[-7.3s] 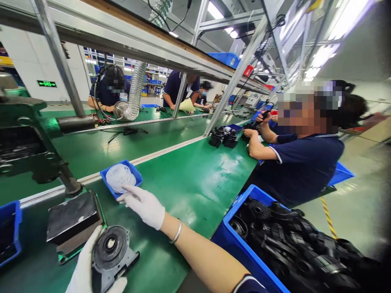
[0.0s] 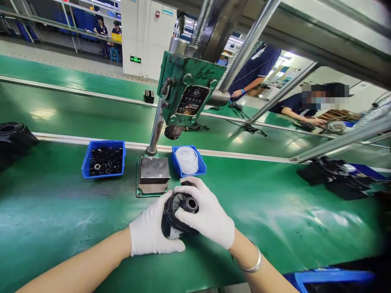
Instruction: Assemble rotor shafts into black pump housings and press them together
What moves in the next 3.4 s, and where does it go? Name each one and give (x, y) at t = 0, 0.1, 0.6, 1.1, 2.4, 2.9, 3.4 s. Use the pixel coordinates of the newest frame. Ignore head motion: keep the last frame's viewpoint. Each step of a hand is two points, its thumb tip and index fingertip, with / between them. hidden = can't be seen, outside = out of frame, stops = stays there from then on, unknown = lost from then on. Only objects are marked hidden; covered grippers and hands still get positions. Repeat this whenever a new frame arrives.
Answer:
black pump housing with rotor: (175, 223) (174, 223) (173, 224) (176, 222) (160, 169) (161, 166) (158, 220)
round black pump cover: (185, 210) (182, 210) (182, 212) (182, 209) (162, 154) (161, 152) (157, 208)
press lever with red knob: (249, 45) (249, 45) (249, 45) (249, 45) hidden (377, 86) outside
left hand: (178, 247)/(177, 191) (180, 247)/(179, 191) (179, 246)/(168, 186) (175, 233)/(182, 198) (164, 170)/(160, 141) (166, 171)/(156, 139) (151, 231)/(161, 189)
right hand: (178, 209)/(175, 192) (177, 211)/(173, 193) (176, 211)/(174, 193) (177, 212)/(175, 179) unknown

